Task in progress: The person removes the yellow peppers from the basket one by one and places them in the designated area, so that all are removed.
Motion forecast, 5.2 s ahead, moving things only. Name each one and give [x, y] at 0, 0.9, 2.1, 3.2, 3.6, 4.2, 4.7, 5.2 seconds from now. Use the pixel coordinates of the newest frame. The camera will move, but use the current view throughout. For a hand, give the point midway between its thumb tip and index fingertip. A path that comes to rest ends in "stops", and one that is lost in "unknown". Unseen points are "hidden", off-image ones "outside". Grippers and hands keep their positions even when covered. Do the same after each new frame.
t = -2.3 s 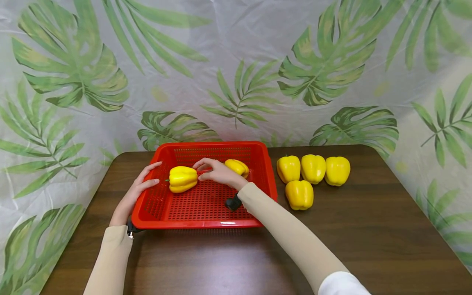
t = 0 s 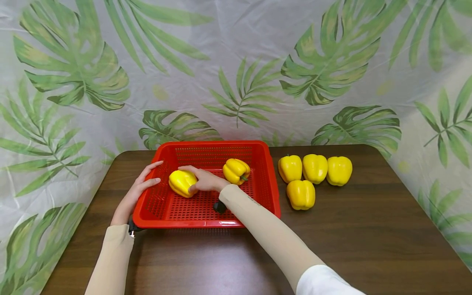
yellow bell pepper: [183, 183] [185, 185] [202, 171] [225, 166] [234, 165] [246, 161] [257, 159] [270, 159]
right hand: [188, 179] [190, 181] [205, 165] [229, 159] [238, 159] [251, 155] [263, 152] [275, 152]

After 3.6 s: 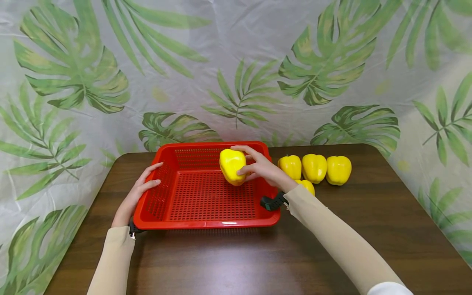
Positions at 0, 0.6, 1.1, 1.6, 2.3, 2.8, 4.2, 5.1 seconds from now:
yellow bell pepper: [233, 166] [245, 161] [256, 159] [269, 159] [282, 161] [293, 164] [320, 175] [329, 187]
right hand: [238, 159] [250, 155] [262, 152] [274, 152] [288, 155] [299, 158] [326, 165] [334, 177]

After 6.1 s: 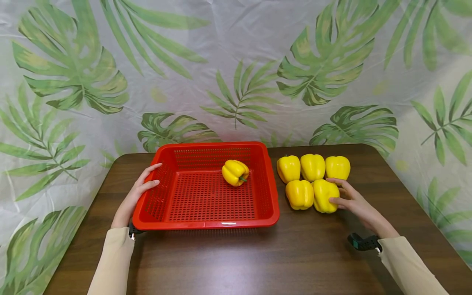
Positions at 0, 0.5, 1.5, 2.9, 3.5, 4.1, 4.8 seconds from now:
right hand: [330, 188] [333, 185] [327, 169] [274, 156] [251, 155] [241, 159] [236, 168]

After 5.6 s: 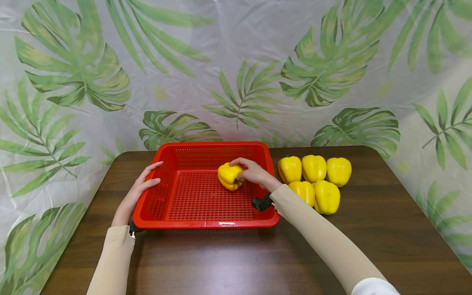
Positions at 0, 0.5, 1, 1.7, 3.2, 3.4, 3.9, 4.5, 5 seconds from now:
yellow bell pepper: [231, 176] [229, 179] [231, 181] [232, 180] [228, 177] [229, 174] [231, 170] [241, 166] [253, 161]
right hand: [237, 171] [232, 171] [230, 175] [229, 176] [229, 166] [230, 166] [234, 162] [245, 158] [259, 153]

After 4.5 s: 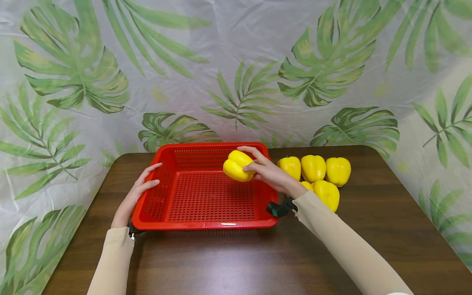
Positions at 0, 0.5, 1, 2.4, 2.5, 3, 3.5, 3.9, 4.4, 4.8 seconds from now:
yellow bell pepper: [239, 166] [251, 161] [264, 159] [296, 162] [299, 162] [311, 163] [324, 164] [334, 168] [343, 173] [349, 178]
right hand: [244, 158] [257, 153] [270, 151] [303, 153] [305, 154] [317, 154] [332, 156] [342, 159] [351, 165] [358, 170]

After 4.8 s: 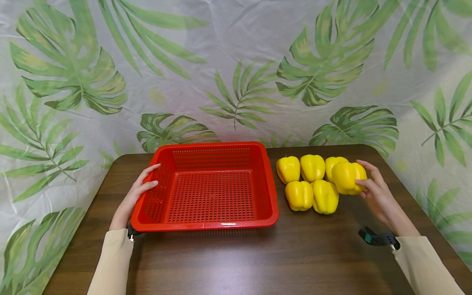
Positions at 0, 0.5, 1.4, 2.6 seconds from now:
yellow bell pepper: [349, 178] [355, 185] [352, 196] [351, 196]
right hand: [358, 169] [363, 177] [360, 186] [367, 179]

